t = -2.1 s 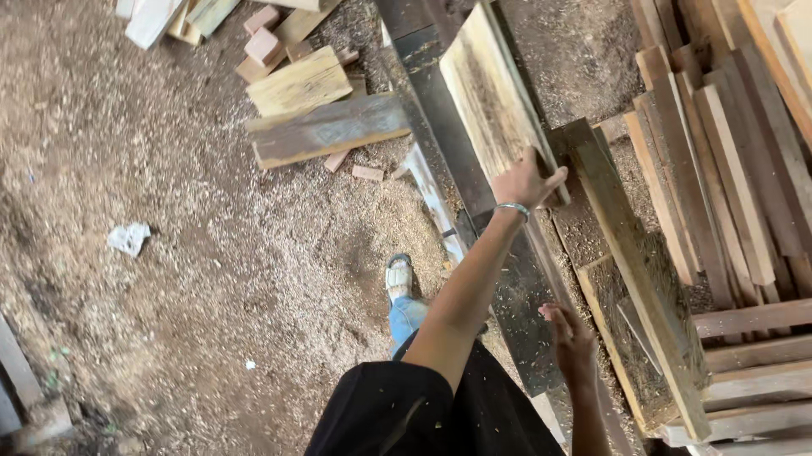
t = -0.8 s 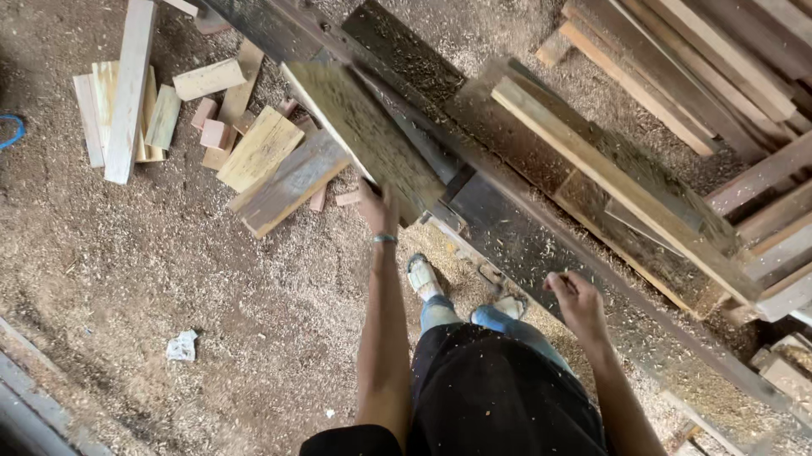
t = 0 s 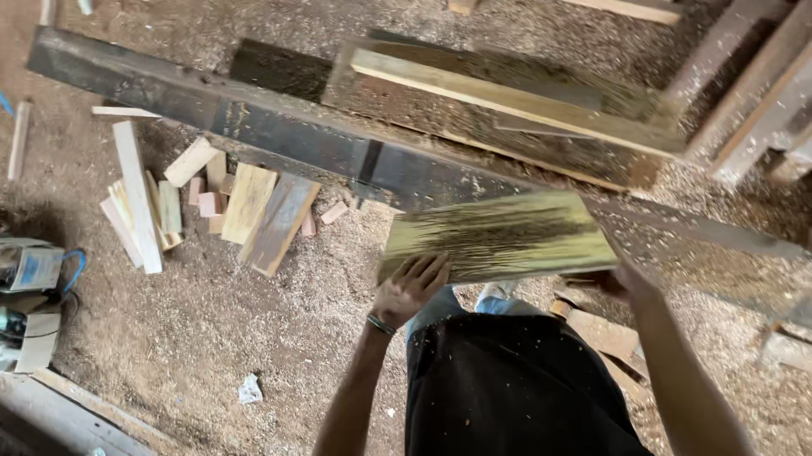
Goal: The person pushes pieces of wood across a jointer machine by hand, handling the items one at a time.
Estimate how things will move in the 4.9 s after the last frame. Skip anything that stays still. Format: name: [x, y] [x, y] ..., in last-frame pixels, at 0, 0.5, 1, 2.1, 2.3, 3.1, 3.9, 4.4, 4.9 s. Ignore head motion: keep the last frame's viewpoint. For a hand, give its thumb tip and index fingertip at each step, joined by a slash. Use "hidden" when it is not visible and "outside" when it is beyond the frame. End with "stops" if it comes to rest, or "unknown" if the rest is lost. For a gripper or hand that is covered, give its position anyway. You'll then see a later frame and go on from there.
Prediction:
wide weathered wooden board with cracked grain: [497, 238] [524, 246] [503, 218] [481, 213] [480, 210] [461, 204] [460, 209] [450, 199] [451, 205]
left hand: [440, 278]/[447, 264] [464, 257]/[481, 239] [505, 210]/[484, 185] [498, 200]/[459, 172] [496, 198]/[457, 170] [477, 192]/[440, 164] unknown
right hand: [609, 224]/[577, 245] [589, 271]/[579, 285] [552, 248]/[563, 253] [553, 229]/[565, 237] [552, 228]/[562, 237] [533, 223]/[545, 230] [527, 224]/[542, 231] [523, 220]/[539, 233] [509, 264]/[511, 289]

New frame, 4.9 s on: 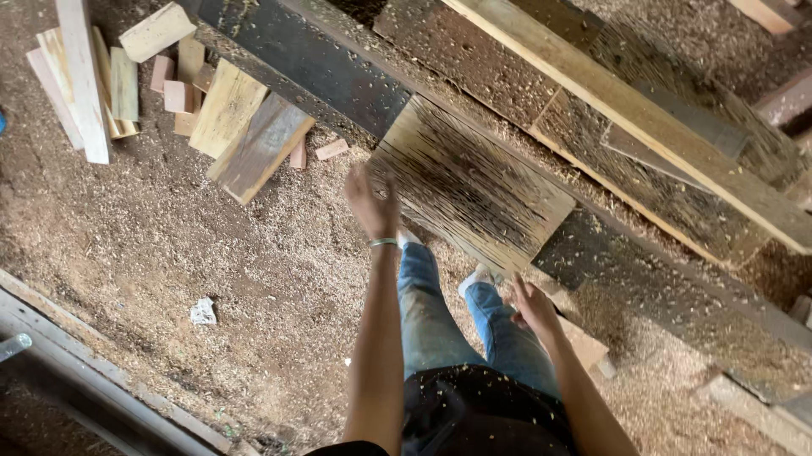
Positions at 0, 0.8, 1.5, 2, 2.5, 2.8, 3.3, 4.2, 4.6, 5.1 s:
wide weathered wooden board with cracked grain: [469, 185] [498, 230] [490, 219] [486, 212] [482, 209] [469, 210] [470, 203] [476, 198] [490, 209] [481, 202]
left hand: [395, 172]/[368, 160] [414, 204]/[401, 229] [401, 195]/[387, 225] [395, 187]/[382, 218] [397, 182]/[372, 186] [489, 200]/[457, 157] [492, 188]/[454, 147] [504, 193]/[471, 150] [520, 202]/[485, 158] [509, 191]/[477, 153]
right hand: [520, 270]/[512, 291] [543, 299]/[534, 335] [544, 287]/[536, 321] [537, 280]/[531, 316] [532, 281]/[524, 316] [522, 283]/[515, 317] [558, 251]/[556, 277] [553, 242]/[563, 241] [564, 241]/[569, 253] [564, 245]/[573, 255]

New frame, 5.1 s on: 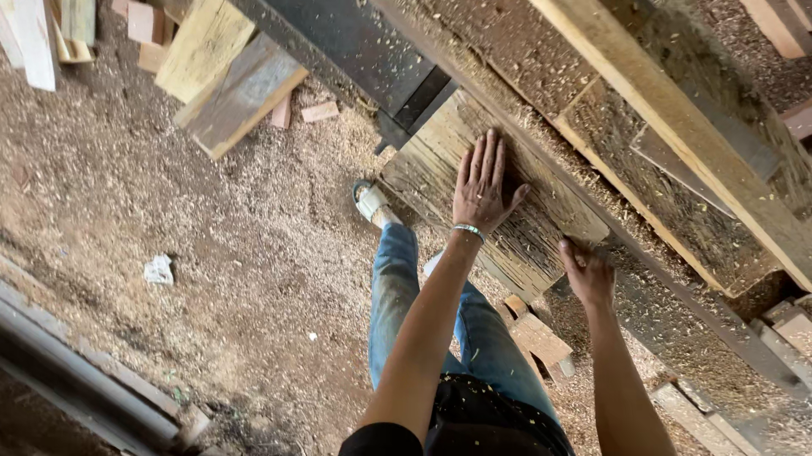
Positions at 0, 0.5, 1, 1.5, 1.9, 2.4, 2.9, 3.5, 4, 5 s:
wide weathered wooden board with cracked grain: [492, 193] [480, 184] [473, 180] [470, 177] [467, 176] [467, 175] [457, 163] [458, 169] [464, 175] [442, 159]
left hand: [529, 186]/[499, 139] [513, 172]/[484, 125] [506, 167]/[476, 121] [501, 163]/[472, 119] [500, 162]/[470, 117] [501, 163]/[470, 118] [494, 147]/[462, 104] [505, 140]/[462, 111] [513, 147]/[469, 116] [500, 163]/[444, 101]
right hand: [570, 245]/[574, 255] [557, 236]/[561, 246] [554, 235]/[563, 244] [550, 231]/[563, 250] [549, 230]/[559, 255] [547, 231]/[560, 252] [535, 220]/[541, 228] [532, 222]/[542, 224] [534, 225]/[546, 226] [512, 205]/[516, 208]

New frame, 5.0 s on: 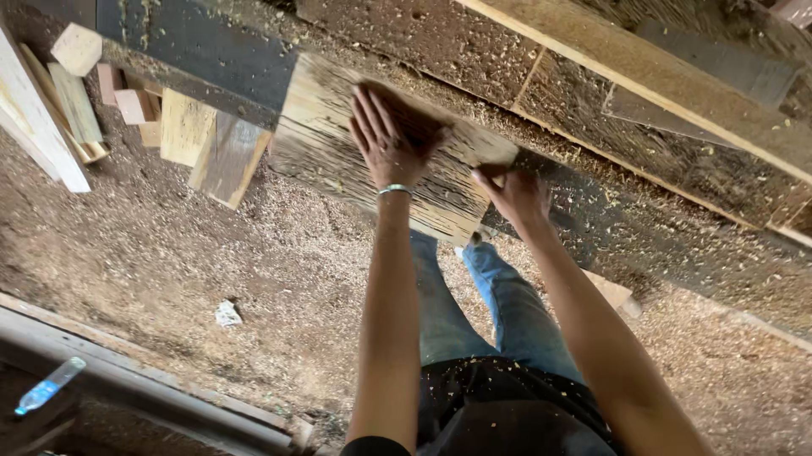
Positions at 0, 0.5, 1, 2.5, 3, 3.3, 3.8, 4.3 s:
wide weathered wooden board with cracked grain: [391, 148] [383, 146] [382, 151] [312, 135] [324, 133] [327, 132] [331, 125] [337, 132]
left hand: [449, 135]/[367, 92] [430, 142]/[357, 88] [419, 138]/[347, 94] [357, 118]/[271, 73] [370, 121]/[288, 78] [373, 122]/[292, 78] [376, 111]/[295, 66] [373, 127]/[302, 69]
right hand: [479, 173]/[491, 172] [466, 176]/[478, 176] [416, 198]/[453, 136] [343, 183]/[382, 121] [347, 189]/[394, 121] [348, 191]/[396, 122] [353, 179]/[397, 114] [442, 155]/[449, 161]

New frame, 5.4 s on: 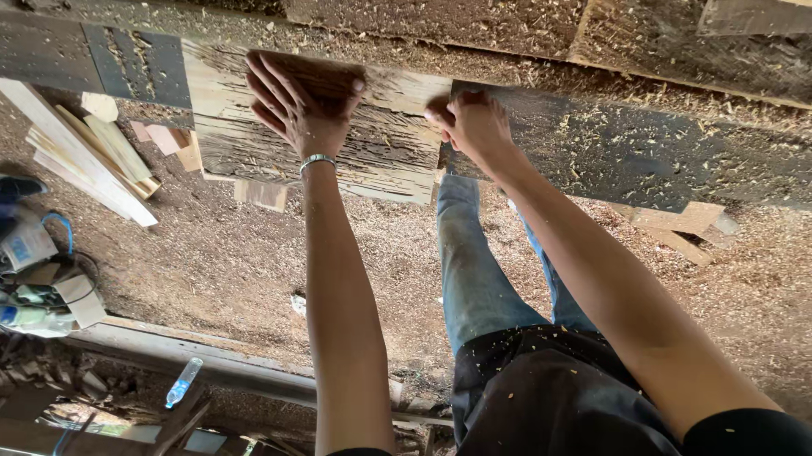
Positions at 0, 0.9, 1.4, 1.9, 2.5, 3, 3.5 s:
right hand: [451, 114]/[454, 107] [436, 115]/[448, 116] [438, 114]/[446, 114] [436, 111]/[441, 105] [432, 111]/[438, 107] [432, 113]/[440, 105] [394, 164]/[417, 103]

